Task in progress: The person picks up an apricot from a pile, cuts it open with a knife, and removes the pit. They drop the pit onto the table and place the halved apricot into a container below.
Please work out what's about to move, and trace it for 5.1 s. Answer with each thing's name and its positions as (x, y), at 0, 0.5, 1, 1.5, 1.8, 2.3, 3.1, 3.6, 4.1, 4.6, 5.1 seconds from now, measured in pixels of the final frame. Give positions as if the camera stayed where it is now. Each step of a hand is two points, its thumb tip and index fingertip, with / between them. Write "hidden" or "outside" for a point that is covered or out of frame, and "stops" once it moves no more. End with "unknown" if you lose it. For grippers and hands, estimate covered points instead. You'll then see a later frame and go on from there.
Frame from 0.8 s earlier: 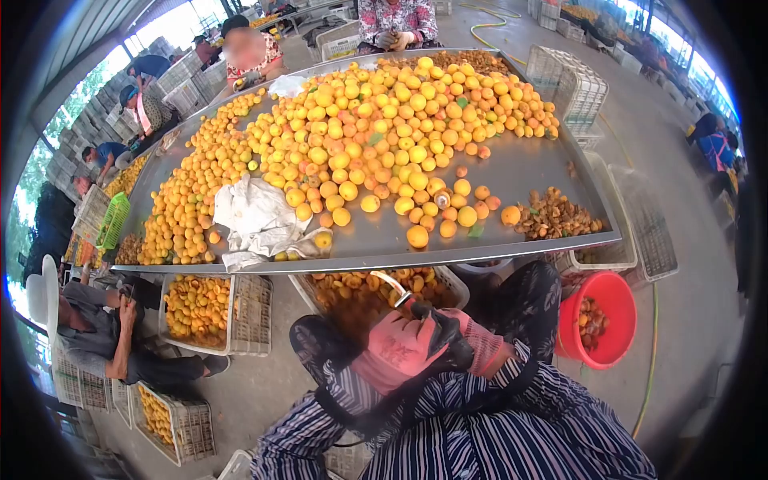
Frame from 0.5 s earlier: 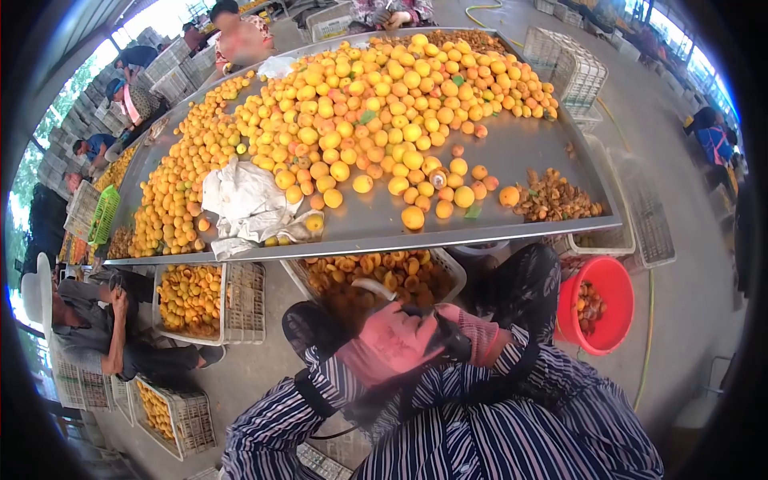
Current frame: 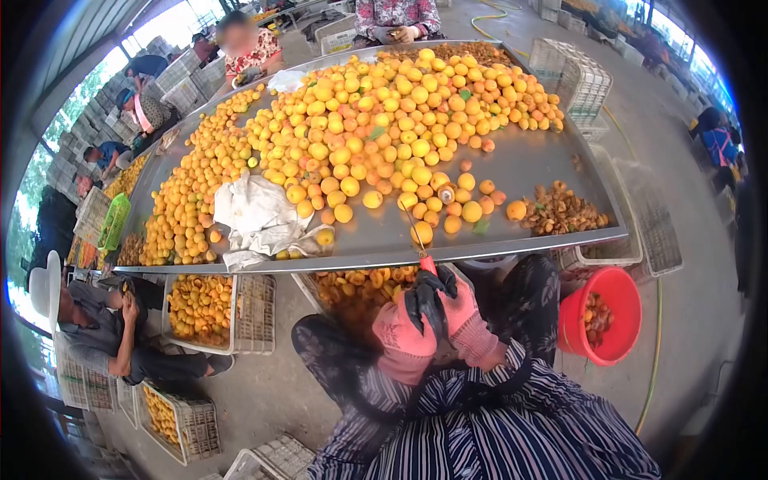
curved knife with red handle: (425, 256) (419, 280) (465, 233) (477, 276) (462, 301) (414, 359) (406, 366) (430, 352) (407, 376) (414, 383) (431, 343)
orange apricot: hidden hidden (404, 318) (401, 331) (396, 328) hidden hidden (363, 344) (358, 330) (371, 326) (371, 329)
left hand: (430, 305)/(413, 289) (449, 340)/(446, 311) (379, 309)/(417, 301) (374, 319)/(404, 315) (388, 324)/(400, 312) (380, 303)/(379, 293) (352, 307)/(360, 311) (383, 351)/(376, 329) (337, 319)/(351, 313) (376, 326)/(365, 309) (391, 345)/(383, 311)
right hand: (425, 288)/(419, 269) (428, 344)/(419, 325) (456, 265)/(443, 247) (441, 297)/(431, 297) (431, 333)/(418, 305) (403, 360)/(382, 326) (387, 370)/(375, 334) (387, 361)/(378, 340) (387, 384)/(367, 345) (391, 382)/(371, 342) (393, 349)/(387, 328)

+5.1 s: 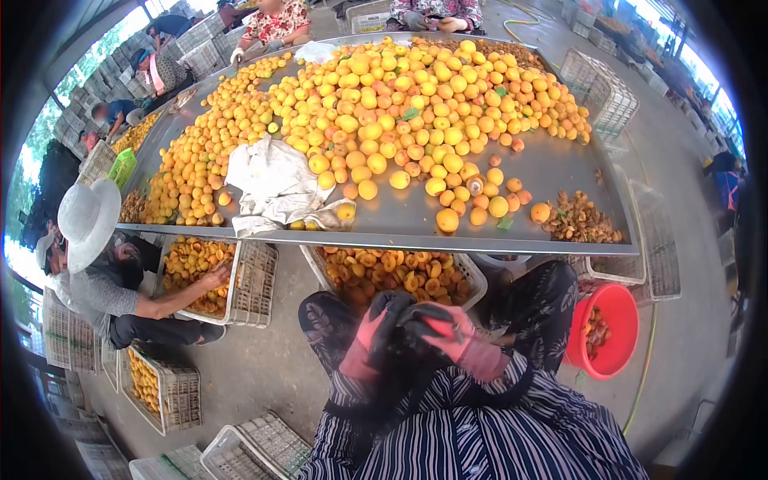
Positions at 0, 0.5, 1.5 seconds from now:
curved knife with red handle: (456, 334) (468, 302) (449, 341)
left hand: (413, 332)/(412, 294) (390, 317)/(399, 300) (387, 297)/(399, 287)
right hand: (416, 336)/(412, 313) (428, 317)/(416, 307) (413, 341)/(406, 314)

